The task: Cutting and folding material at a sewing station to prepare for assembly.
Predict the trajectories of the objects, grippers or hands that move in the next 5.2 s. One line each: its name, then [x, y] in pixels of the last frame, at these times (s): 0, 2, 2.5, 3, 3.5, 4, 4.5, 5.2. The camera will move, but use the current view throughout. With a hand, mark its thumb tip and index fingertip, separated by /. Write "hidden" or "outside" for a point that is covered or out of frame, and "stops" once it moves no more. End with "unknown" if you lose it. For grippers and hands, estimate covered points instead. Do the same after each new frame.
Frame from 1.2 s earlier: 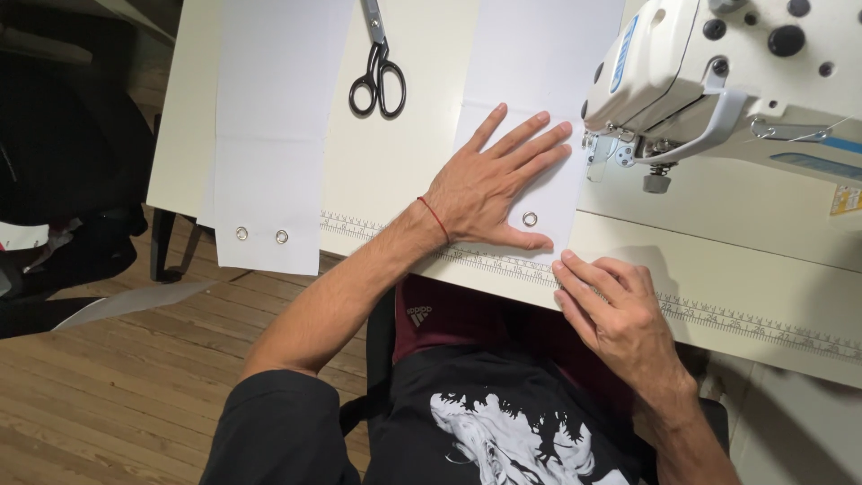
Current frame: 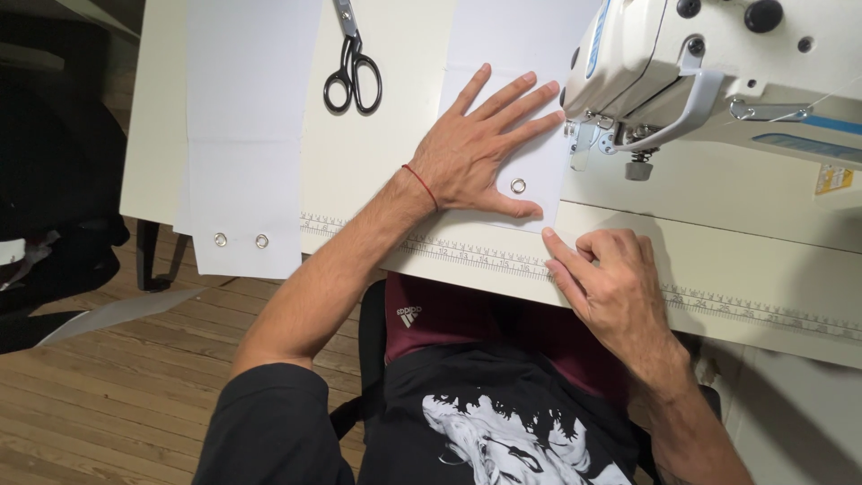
white fabric panel with metal eyelets: [509, 88] [510, 58] [510, 51] [509, 35] [511, 28] [511, 23] [514, 17] outside
left hand: [542, 219]/[563, 111] [547, 169]/[559, 82] [546, 155]/[566, 60] [547, 141]/[572, 39] [548, 128]/[579, 21] [543, 108]/[583, 5] [549, 117]/[584, 11] [534, 86]/[596, 9]

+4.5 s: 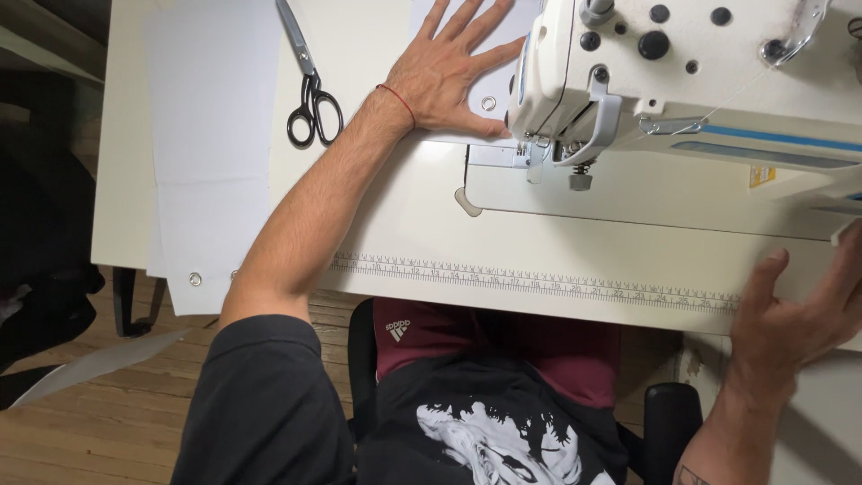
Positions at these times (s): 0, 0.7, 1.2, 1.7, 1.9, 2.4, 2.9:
white fabric panel with metal eyelets: [467, 51] outside outside [395, 21] [398, 29] [405, 69] [401, 79]
left hand: [510, 139]/[531, 41] [494, 111]/[543, 38] [439, 118]/[460, 65] [434, 143]/[466, 92] [459, 158]/[485, 100] [475, 187]/[472, 144] [454, 194]/[447, 167]
right hand: [788, 254]/[860, 232] [792, 265]/[839, 257] [794, 266]/[827, 263] [768, 262]/[786, 261] [770, 264]/[789, 262] [767, 265]/[793, 256] [712, 260]/[716, 253]

